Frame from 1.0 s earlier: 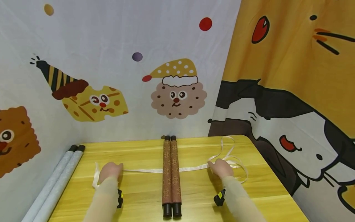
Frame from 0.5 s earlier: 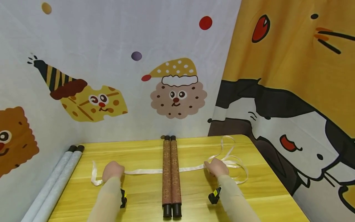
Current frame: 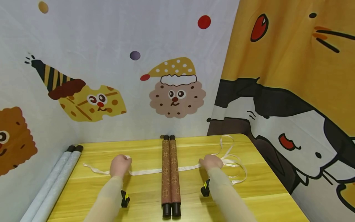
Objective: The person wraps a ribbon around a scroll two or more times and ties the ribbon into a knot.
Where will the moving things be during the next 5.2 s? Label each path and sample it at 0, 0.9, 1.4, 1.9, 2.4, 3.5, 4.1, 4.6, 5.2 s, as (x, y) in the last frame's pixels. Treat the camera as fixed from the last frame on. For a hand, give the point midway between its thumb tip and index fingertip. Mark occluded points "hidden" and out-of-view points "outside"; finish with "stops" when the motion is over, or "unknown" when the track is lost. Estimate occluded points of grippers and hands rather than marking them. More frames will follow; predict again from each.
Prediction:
wide cream satin ribbon: (159, 171) (159, 171) (159, 171) (158, 171) (158, 170) (173, 150) (173, 151) (173, 150) (176, 150)
left hand: (127, 163) (128, 161) (133, 156) (140, 152) (150, 149) (170, 155) (170, 152) stops
right hand: (204, 165) (206, 163) (199, 156) (193, 153) (187, 150) (174, 149) (174, 147) (175, 143) (178, 138)

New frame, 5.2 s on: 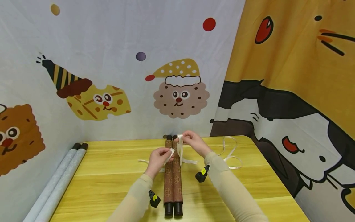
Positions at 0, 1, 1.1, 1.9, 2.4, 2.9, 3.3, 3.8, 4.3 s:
wide cream satin ribbon: (179, 150) (180, 150) (180, 150) (178, 151) (176, 153) (174, 159) (173, 159) (172, 153) (172, 154)
left hand: (173, 152) (174, 150) (175, 149) (181, 153) (178, 159) (177, 164) (175, 162) (172, 156) (172, 155)
right hand: (181, 138) (182, 137) (182, 137) (177, 137) (178, 130) (166, 130) (173, 131) (185, 134) (181, 150)

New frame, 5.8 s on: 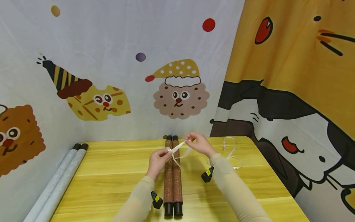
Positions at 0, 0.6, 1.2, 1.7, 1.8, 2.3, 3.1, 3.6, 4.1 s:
right hand: (186, 142) (189, 148) (185, 160) (172, 170) (171, 169) (170, 166) stops

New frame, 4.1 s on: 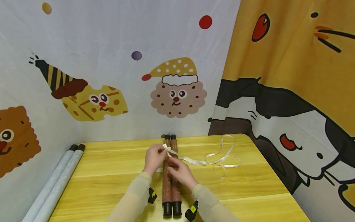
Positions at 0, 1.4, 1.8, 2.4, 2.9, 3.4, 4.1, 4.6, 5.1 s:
left hand: (168, 151) (166, 152) (166, 152) (168, 152) (168, 153) (169, 154) (168, 157) (173, 163) (173, 164)
right hand: (169, 163) (173, 161) (177, 157) (185, 151) (188, 159) (188, 162) (186, 165) (178, 161) (172, 169)

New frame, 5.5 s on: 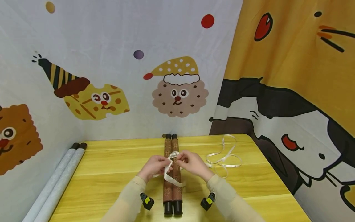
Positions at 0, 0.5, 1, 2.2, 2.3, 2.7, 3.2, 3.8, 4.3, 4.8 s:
left hand: (172, 164) (171, 165) (170, 165) (137, 157) (135, 159) (125, 164) (123, 166) (124, 163) (126, 155) (130, 161)
right hand: (178, 162) (188, 156) (186, 159) (222, 147) (226, 149) (234, 159) (234, 162) (235, 165) stops

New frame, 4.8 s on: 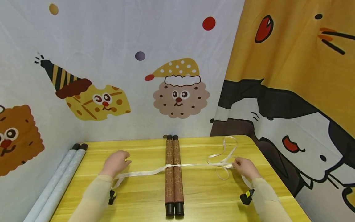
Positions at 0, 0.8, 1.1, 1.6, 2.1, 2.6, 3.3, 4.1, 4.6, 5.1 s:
left hand: (131, 162) (162, 173) (161, 171) (169, 161) (178, 169) (178, 173) (177, 173) (176, 168) (173, 161) (173, 160)
right hand: (235, 167) (235, 167) (235, 167) (235, 166) (235, 162) (207, 135) (163, 134) (183, 150) (182, 160) (174, 162)

